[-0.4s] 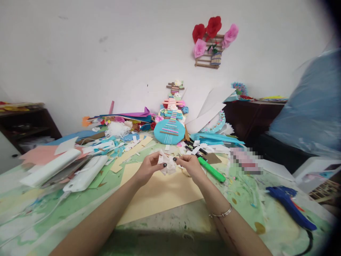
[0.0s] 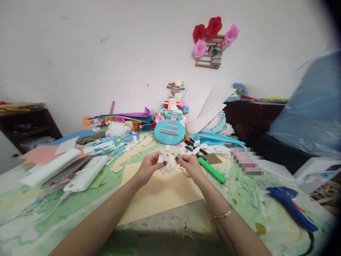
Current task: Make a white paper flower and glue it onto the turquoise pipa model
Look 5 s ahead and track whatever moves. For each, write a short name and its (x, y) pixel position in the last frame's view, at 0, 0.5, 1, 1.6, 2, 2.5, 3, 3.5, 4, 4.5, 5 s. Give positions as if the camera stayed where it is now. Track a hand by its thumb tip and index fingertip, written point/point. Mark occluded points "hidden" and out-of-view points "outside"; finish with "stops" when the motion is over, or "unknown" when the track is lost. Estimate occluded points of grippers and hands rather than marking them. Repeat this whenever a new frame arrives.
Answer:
white paper flower: (168, 164) (160, 154) (171, 178) (170, 177) (169, 177) (170, 173) (168, 175) (166, 173) (167, 174) (170, 179) (167, 179)
thin wooden stick: (182, 166) (188, 161) (177, 158) stops
left hand: (168, 163)/(168, 158) (158, 154)/(159, 149) (169, 175)/(172, 170) (168, 175)/(171, 171) (167, 174)/(172, 170) (168, 172)/(171, 166) (171, 170)/(169, 168) (171, 166)/(167, 164) (170, 162)/(168, 159) (169, 164)/(168, 167) (170, 163)/(169, 165)
right hand: (176, 159)/(176, 165) (185, 153)/(182, 157) (171, 166)/(174, 165) (170, 167)/(175, 164) (171, 166)/(177, 165) (172, 163)/(178, 162) (171, 167)/(175, 165) (171, 164)/(174, 165) (170, 165)/(173, 166) (171, 169)/(173, 166) (171, 170)/(171, 167)

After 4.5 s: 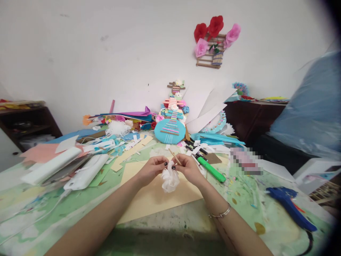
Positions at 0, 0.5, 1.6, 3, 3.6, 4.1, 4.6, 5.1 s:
white paper flower: (170, 178) (167, 179) (168, 176) (168, 175) (164, 177) (163, 177) (163, 176) (165, 178)
right hand: (172, 168)/(173, 165) (171, 169)/(172, 167) (171, 166)/(172, 163) (172, 166)/(174, 165) (178, 163)/(169, 159) (178, 164)/(167, 160) (174, 163)/(170, 162) (173, 163)/(176, 169)

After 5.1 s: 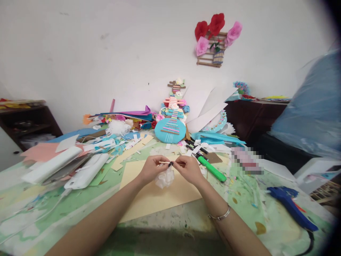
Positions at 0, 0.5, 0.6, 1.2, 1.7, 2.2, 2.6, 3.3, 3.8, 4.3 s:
white paper flower: (165, 177) (165, 177) (166, 177) (166, 175) (166, 174) (166, 164) (167, 160) (166, 164) (166, 172) (166, 175)

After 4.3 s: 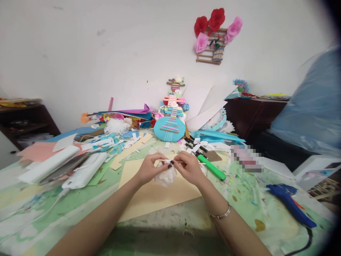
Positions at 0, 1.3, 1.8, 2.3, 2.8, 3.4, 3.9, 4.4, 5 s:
white paper flower: (166, 174) (165, 180) (165, 180) (165, 180) (165, 182) (163, 179) (164, 178) (165, 179) (167, 180)
right hand: (174, 161)/(175, 165) (173, 161)/(178, 169) (174, 162)/(180, 170) (173, 161)/(178, 171) (172, 162)/(180, 172) (177, 163)/(169, 158) (177, 162)/(166, 159) (175, 162)/(175, 167) (173, 161)/(178, 169)

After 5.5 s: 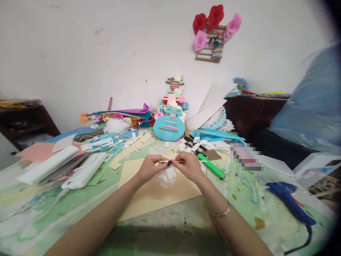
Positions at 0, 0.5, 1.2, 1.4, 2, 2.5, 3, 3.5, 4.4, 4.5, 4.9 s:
white paper flower: (166, 176) (165, 175) (166, 173) (166, 170) (165, 169) (165, 168) (165, 167) (165, 163) stops
left hand: (170, 164)/(172, 164) (171, 165)/(171, 166) (169, 164)/(172, 164) (170, 166)/(172, 163) (170, 165)/(171, 164) (168, 162)/(170, 163) (168, 163)/(171, 158) (170, 160)/(164, 146) (167, 162)/(166, 151) stops

